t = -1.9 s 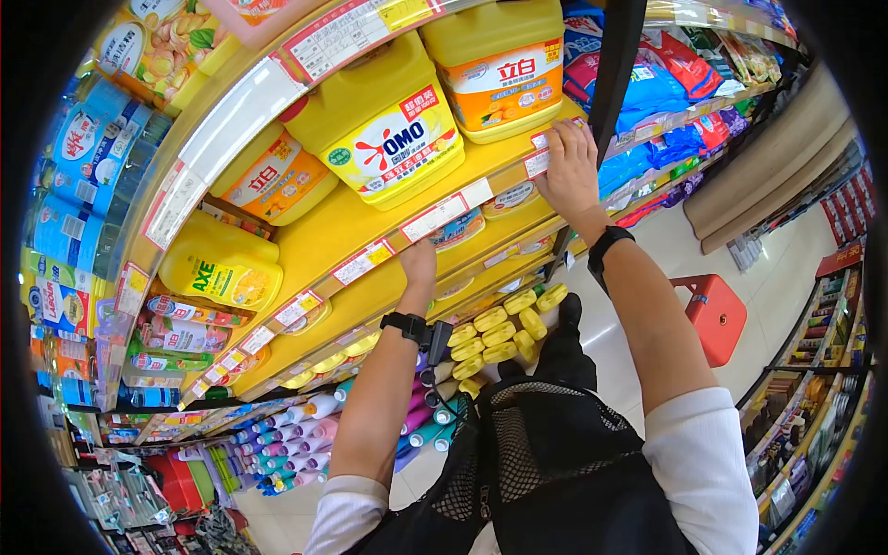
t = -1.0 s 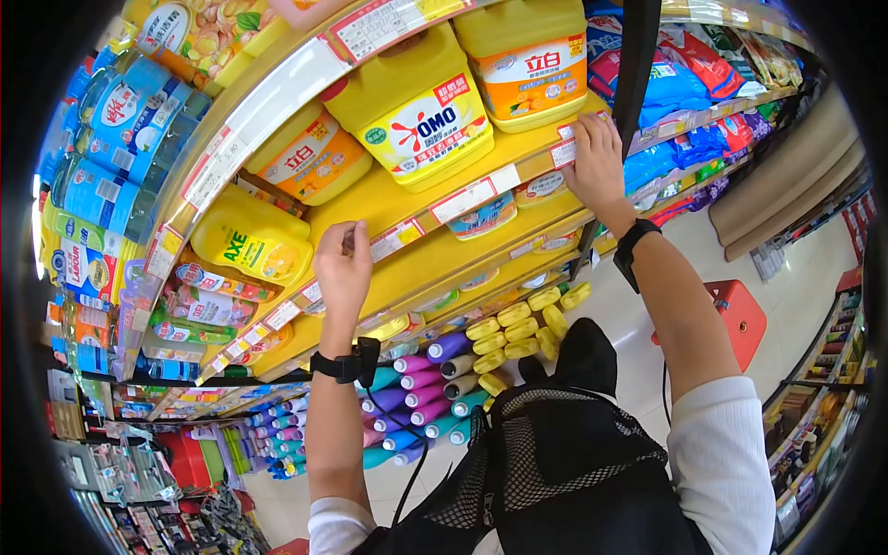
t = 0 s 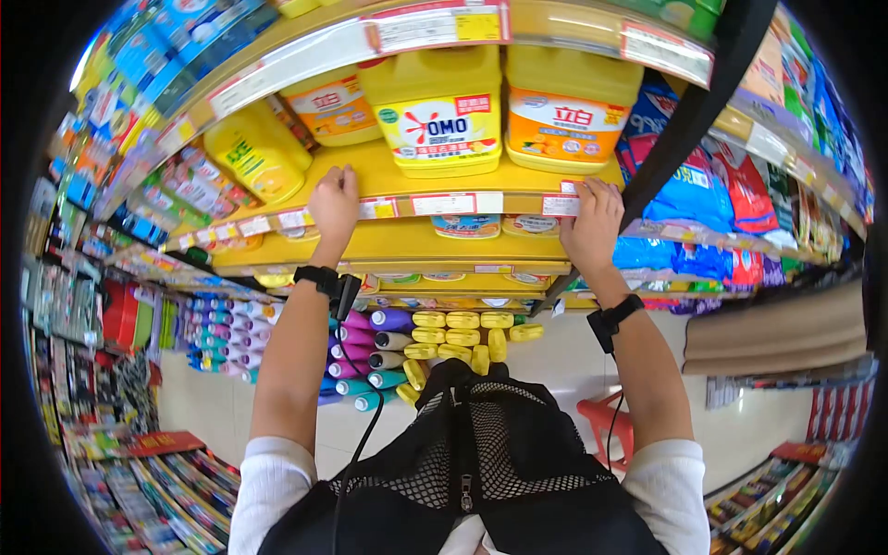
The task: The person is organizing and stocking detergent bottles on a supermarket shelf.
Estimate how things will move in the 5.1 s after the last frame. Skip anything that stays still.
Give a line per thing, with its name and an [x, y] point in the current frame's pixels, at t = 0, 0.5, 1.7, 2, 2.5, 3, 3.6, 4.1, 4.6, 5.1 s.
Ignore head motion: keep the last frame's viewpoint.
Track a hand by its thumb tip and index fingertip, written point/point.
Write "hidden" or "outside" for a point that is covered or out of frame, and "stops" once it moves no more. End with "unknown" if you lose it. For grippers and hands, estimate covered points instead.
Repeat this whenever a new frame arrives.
yellow OMO detergent jug: [438, 114] [444, 115] [422, 116] [379, 124] [337, 136] stops
yellow Liby jug with orange label: [569, 111] [569, 111] [545, 108] [495, 108] [443, 113] [453, 112] stops
yellow pump jug with red label: [533, 223] [533, 223] [533, 223] [533, 223] [533, 223] [533, 223] [533, 223] [536, 223] [538, 227] [542, 247]
left hand: [351, 168]/[344, 184] [409, 68]/[374, 61] [364, 63]/[350, 71] [316, 84]/[310, 82] [283, 120]/[289, 134] [349, 209]/[323, 194] [368, 217]/[325, 196] stops
right hand: [572, 211]/[578, 183] [570, 212]/[578, 184] [557, 161]/[574, 124] [517, 160]/[533, 127] [477, 161]/[494, 122] [528, 166]/[522, 155] [526, 271]/[521, 253] [550, 210]/[556, 195] [555, 236]/[563, 206] [558, 275]/[565, 259]

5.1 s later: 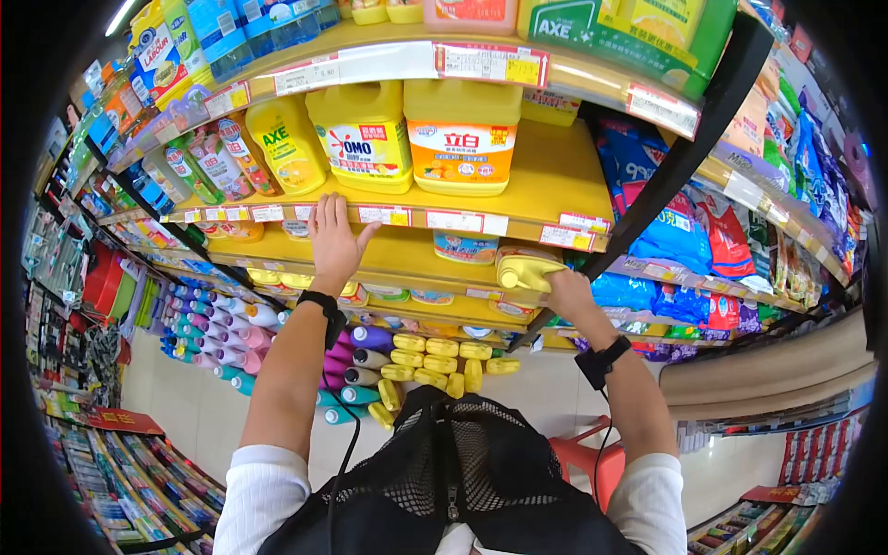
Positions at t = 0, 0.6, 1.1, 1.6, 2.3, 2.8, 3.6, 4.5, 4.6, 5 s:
yellow OMO detergent jug: [362, 139] [362, 139] [362, 139] [362, 139] [362, 139] [362, 139] [362, 139] [389, 138] [386, 138] [381, 139]
yellow pump jug with red label: [529, 275] [572, 296] [606, 203] [593, 166] [584, 156] [586, 153] stops
left hand: [376, 224]/[341, 196] [378, 223]/[345, 196] [382, 223]/[348, 195] [387, 224]/[351, 195] [391, 224]/[353, 194] [389, 224]/[354, 193] [381, 224]/[354, 188] [410, 130]/[376, 75] [404, 133]/[370, 73] [386, 149]/[356, 79]
right hand: [541, 301]/[549, 287] [593, 261]/[603, 257] [644, 170]/[659, 171] [624, 130]/[643, 129] [641, 118]/[642, 112] [633, 138]/[634, 130] [602, 200]/[608, 182] stops

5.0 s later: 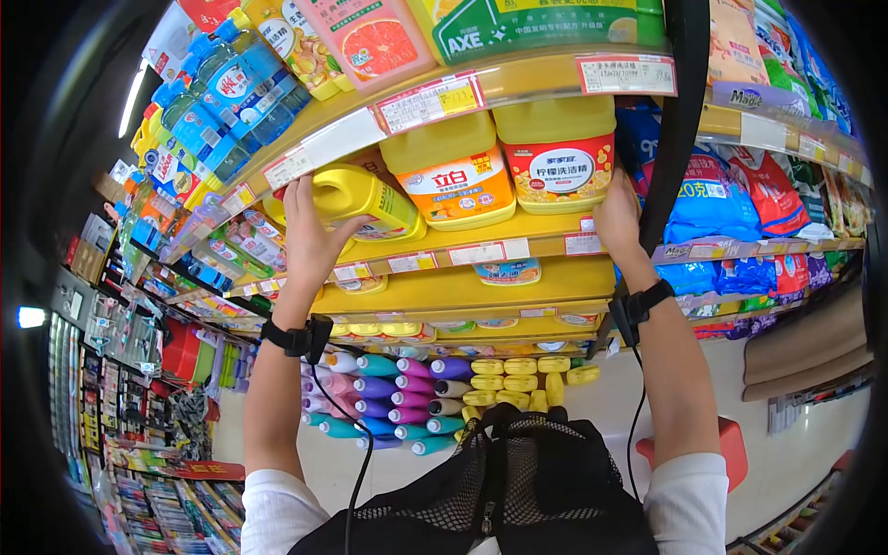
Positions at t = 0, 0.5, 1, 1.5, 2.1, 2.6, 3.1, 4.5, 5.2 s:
yellow OMO detergent jug: [364, 205] [363, 236] [355, 263] [400, 336] [428, 294] [430, 285] stops
left hand: [361, 217]/[311, 170] [358, 261]/[324, 231] [345, 298]/[320, 282] [385, 365]/[359, 341] [422, 316]/[408, 298] [423, 304]/[411, 283] [433, 289]/[410, 256] [443, 309]/[435, 304] [391, 262]/[375, 245]

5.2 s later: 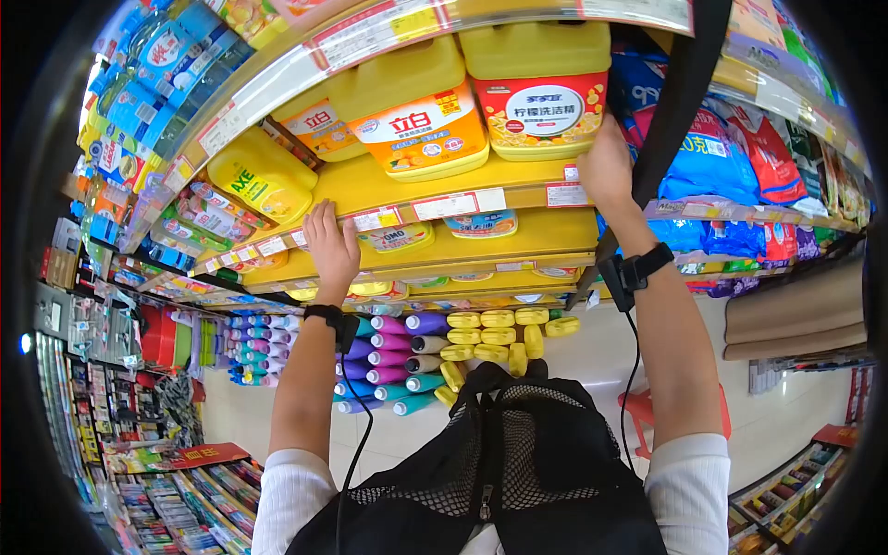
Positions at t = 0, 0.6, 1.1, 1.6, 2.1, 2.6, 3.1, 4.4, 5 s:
yellow OMO detergent jug: [397, 233] [397, 233] [397, 233] [397, 233] [397, 233] [397, 233] [397, 233] [403, 236] [428, 235]
yellow Liby jug with orange label: [412, 115] [412, 115] [362, 133] [331, 144] [311, 149] stops
yellow pump jug with red label: [538, 94] [532, 92] [479, 95] [436, 106] [408, 114] stops
right hand: [589, 148]/[597, 121] [586, 146]/[584, 112] [546, 152]/[543, 124] [516, 160]/[509, 130] [510, 155]/[487, 123] [516, 137]/[516, 127] [514, 139]/[520, 127] stops

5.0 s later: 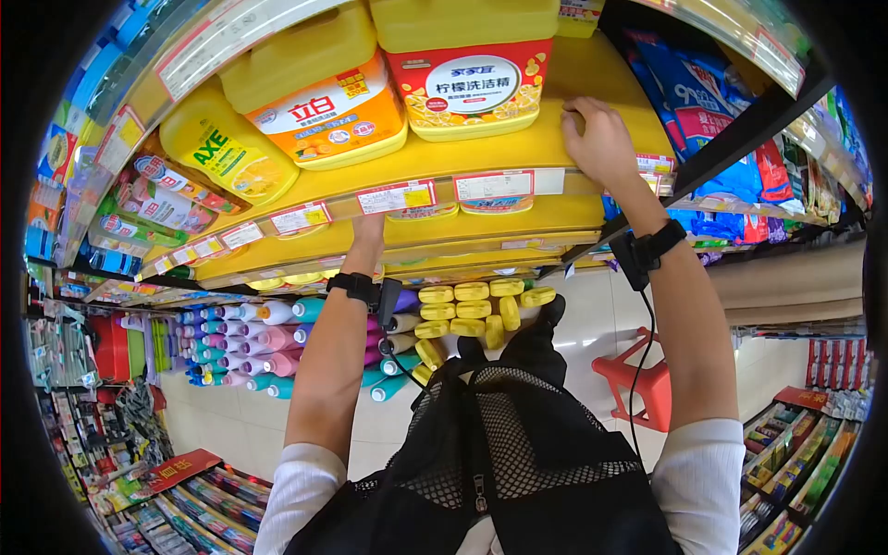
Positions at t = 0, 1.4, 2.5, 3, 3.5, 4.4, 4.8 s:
yellow OMO detergent jug: [420, 211] [488, 201] stops
yellow jug with blue label and red cap: [497, 203] [562, 197] [562, 197] [559, 198] [557, 202] [585, 241] [615, 245]
left hand: [380, 189]/[370, 177] [431, 200]/[411, 179] [421, 200]/[381, 169] stops
right hand: [568, 115]/[570, 106] [574, 114]/[574, 108] [579, 205]/[603, 172] [574, 176]/[583, 155] [579, 198]/[595, 174] [611, 235]/[621, 220] [682, 216]/[694, 198]

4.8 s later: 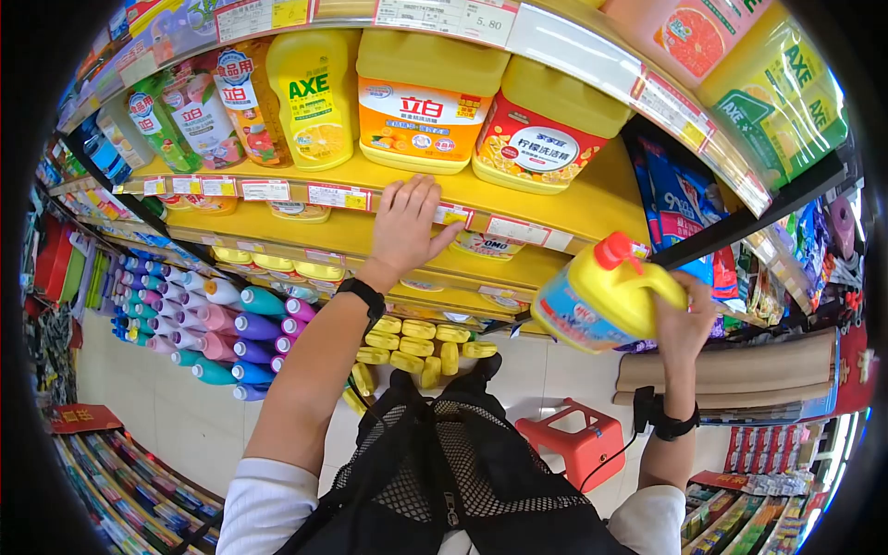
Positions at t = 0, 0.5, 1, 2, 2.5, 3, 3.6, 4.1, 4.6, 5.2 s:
yellow Liby jug with orange label: [423, 104] [423, 104] [423, 104] [423, 104] [423, 104] [423, 104] [437, 108] [440, 107] [440, 113] [402, 178]
yellow jug with blue label and red cap: [604, 298] [643, 240] [638, 197] [630, 173] stops
left hand: [457, 223]/[438, 185] [456, 223]/[436, 185] [457, 223]/[437, 184] [456, 224]/[439, 185] [456, 223]/[439, 184] [458, 218]/[448, 184] [481, 89]/[456, 36] [498, 88]/[452, 30] [476, 122]/[461, 36] [398, 235]/[408, 196]
right hand: [657, 286]/[669, 275] [716, 220]/[717, 212] [710, 166]/[719, 160] [692, 157]/[690, 155] [636, 214]/[637, 206] stops

